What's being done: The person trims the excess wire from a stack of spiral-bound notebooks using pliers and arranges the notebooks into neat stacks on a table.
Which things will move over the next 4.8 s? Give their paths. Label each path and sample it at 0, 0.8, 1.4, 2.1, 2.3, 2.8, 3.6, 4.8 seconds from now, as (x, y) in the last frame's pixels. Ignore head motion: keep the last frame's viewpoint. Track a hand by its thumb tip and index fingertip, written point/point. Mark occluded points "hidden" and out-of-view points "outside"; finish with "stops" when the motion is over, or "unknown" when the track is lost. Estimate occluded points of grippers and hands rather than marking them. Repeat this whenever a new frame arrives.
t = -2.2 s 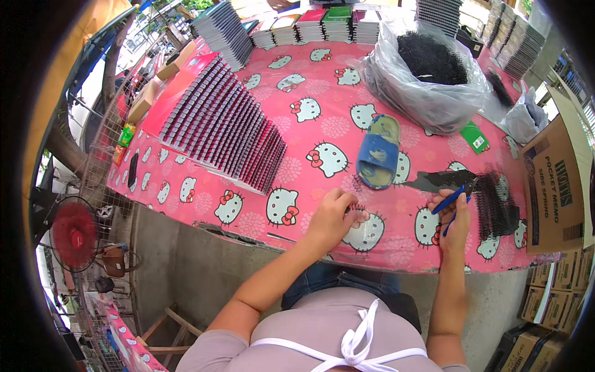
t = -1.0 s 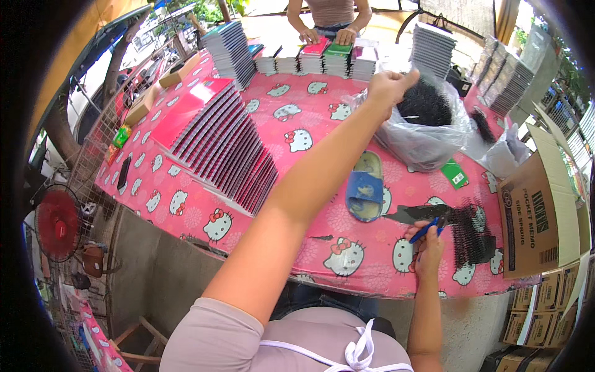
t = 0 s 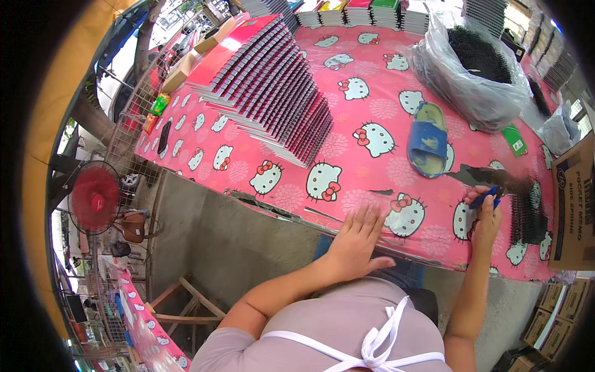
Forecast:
blue-handled cutting pliers: (488, 196) (341, 137) (267, 100) (272, 111) (285, 113) (291, 115) (285, 123) (293, 126)
left hand: (391, 258)/(380, 211) (249, 22)/outside (279, 60)/(284, 58) (281, 63)/(276, 68) (282, 62)/(274, 75) (273, 49)/(268, 81) (285, 66)/(272, 82) (233, 125)/(265, 108)
right hand: (489, 195)/(478, 189) (334, 155)/(340, 125) (266, 111)/(278, 101) (274, 97)/(283, 119) (283, 127)/(287, 92) (285, 130)/(295, 98) (286, 131)/(298, 111) (285, 137)/(295, 126)

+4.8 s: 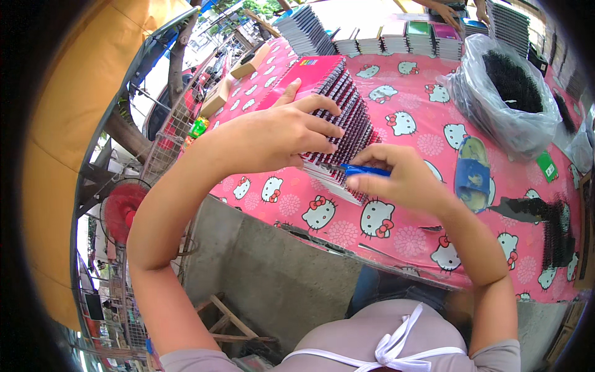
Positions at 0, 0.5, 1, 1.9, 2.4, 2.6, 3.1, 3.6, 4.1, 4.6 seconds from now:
blue-handled cutting pliers: (358, 170) (359, 173) (362, 170) (359, 174) (365, 174) (357, 174) (366, 179) (371, 179) (374, 184) (367, 182)
left hand: (297, 166)/(330, 151) (307, 165)/(334, 154) (312, 162)/(332, 154) unknown
right hand: (352, 182)/(358, 168) (351, 183)/(361, 162) (363, 181)/(370, 150) (358, 184)/(367, 162) (363, 188)/(372, 163) (358, 182)/(369, 181) (361, 190)/(375, 171) (365, 191)/(380, 170) (369, 194)/(380, 173) (363, 191)/(374, 171)

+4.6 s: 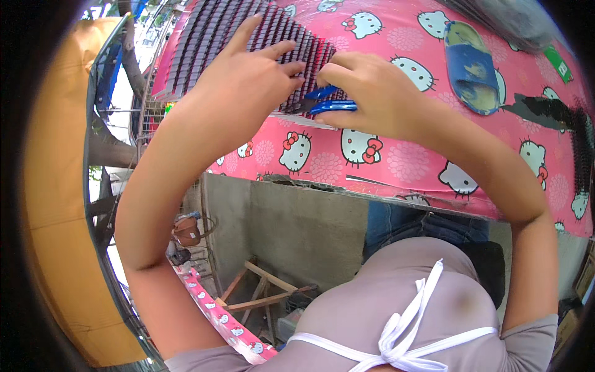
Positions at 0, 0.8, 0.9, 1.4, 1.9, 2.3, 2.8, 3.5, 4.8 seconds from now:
blue-handled cutting pliers: (324, 101) (339, 121) (341, 124) (339, 118) (338, 107) (340, 112) (337, 113) (353, 125) (359, 127)
left hand: (258, 89)/(291, 77) (267, 92)/(303, 80) (270, 91)/(306, 80) (272, 94)/(306, 80) (282, 97)/(307, 81) (280, 100)/(314, 84) (292, 100)/(323, 86) (296, 101)/(322, 88) (300, 107)/(327, 95)
right hand: (322, 114)/(330, 86) (317, 112)/(340, 117) (317, 112)/(343, 117) (324, 117)/(346, 115) (335, 119)/(342, 99) (341, 129)/(343, 90) (339, 126)/(352, 115) (337, 114)/(358, 122) (345, 124)/(361, 122)

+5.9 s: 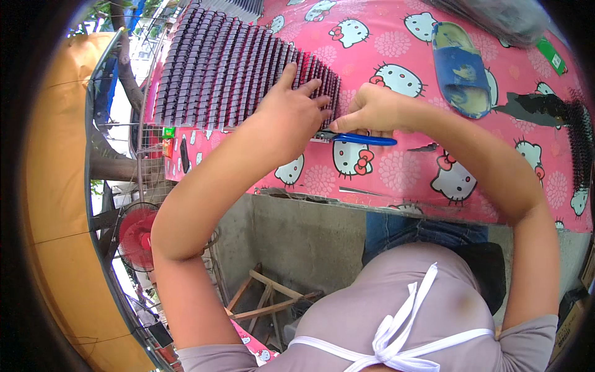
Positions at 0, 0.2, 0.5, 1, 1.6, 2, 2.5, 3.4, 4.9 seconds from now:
blue-handled cutting pliers: (353, 138) (350, 125) (346, 130) (352, 129) (349, 127) (346, 130) (351, 131) (349, 135) (391, 117)
left hand: (295, 125)/(321, 112) (294, 125)/(323, 112) (293, 123)/(320, 112) (300, 129)/(327, 112) (300, 133)/(330, 115) (302, 130)/(326, 115) (305, 130)/(333, 117) (275, 150)/(277, 151) outside
right hand: (339, 137)/(357, 130) (353, 140)/(354, 113) (347, 141)/(354, 120) (356, 143)/(358, 116) (354, 142)/(354, 115) (348, 141)/(358, 121) (358, 143)/(353, 114) (359, 146)/(358, 117) (387, 122)/(390, 83)

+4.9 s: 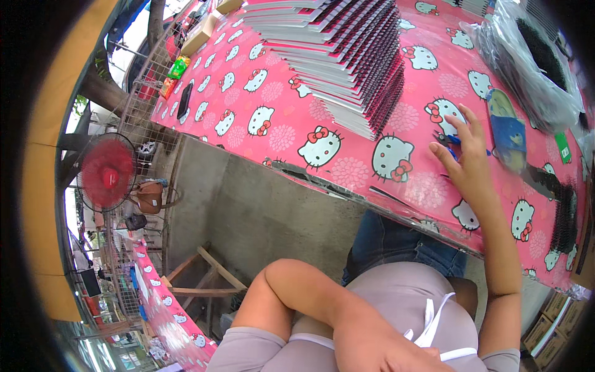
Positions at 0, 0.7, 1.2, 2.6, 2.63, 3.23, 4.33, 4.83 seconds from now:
blue-handled cutting pliers: (453, 143) (466, 149) stops
stack of pink spiral notebooks: (339, 56) (341, 49) (329, 43) (315, 54) (315, 54) (310, 54) (326, 43) (317, 40)
left hand: outside (297, 105)/(319, 99) (331, 118)/(336, 107) (332, 135)/(312, 100) (332, 134)/(312, 100) (329, 148)/(315, 130) (256, 90)/(291, 92) (235, 67)/(279, 46)
right hand: (435, 145)/(450, 116) (388, 137)/(387, 107) (387, 115)/(369, 97) (386, 144)/(389, 99) (384, 147)/(392, 99) (391, 81)/(375, 91) (406, 16)/(398, 54) (397, 53)/(421, 12)

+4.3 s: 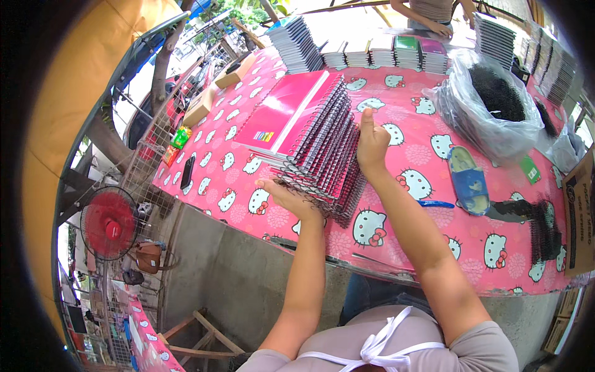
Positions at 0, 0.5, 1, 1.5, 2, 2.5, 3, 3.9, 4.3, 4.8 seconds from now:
blue-handled cutting pliers: (430, 206) (430, 206) (430, 206) (430, 206) (430, 206) (418, 220) (393, 172) (333, 177) (321, 176) (341, 175)
left hand: (255, 180)/(283, 182) (237, 159)/(271, 139) (241, 154)/(283, 131) (274, 156)/(298, 148) (268, 135)/(297, 127) (220, 147)/(216, 135) (300, 169)/(277, 160) (303, 169)/(286, 160) (303, 169)/(289, 163) (291, 164)/(277, 168)
right hand: (368, 107)/(365, 140) (355, 156)/(374, 112) (331, 173)/(361, 114) unknown

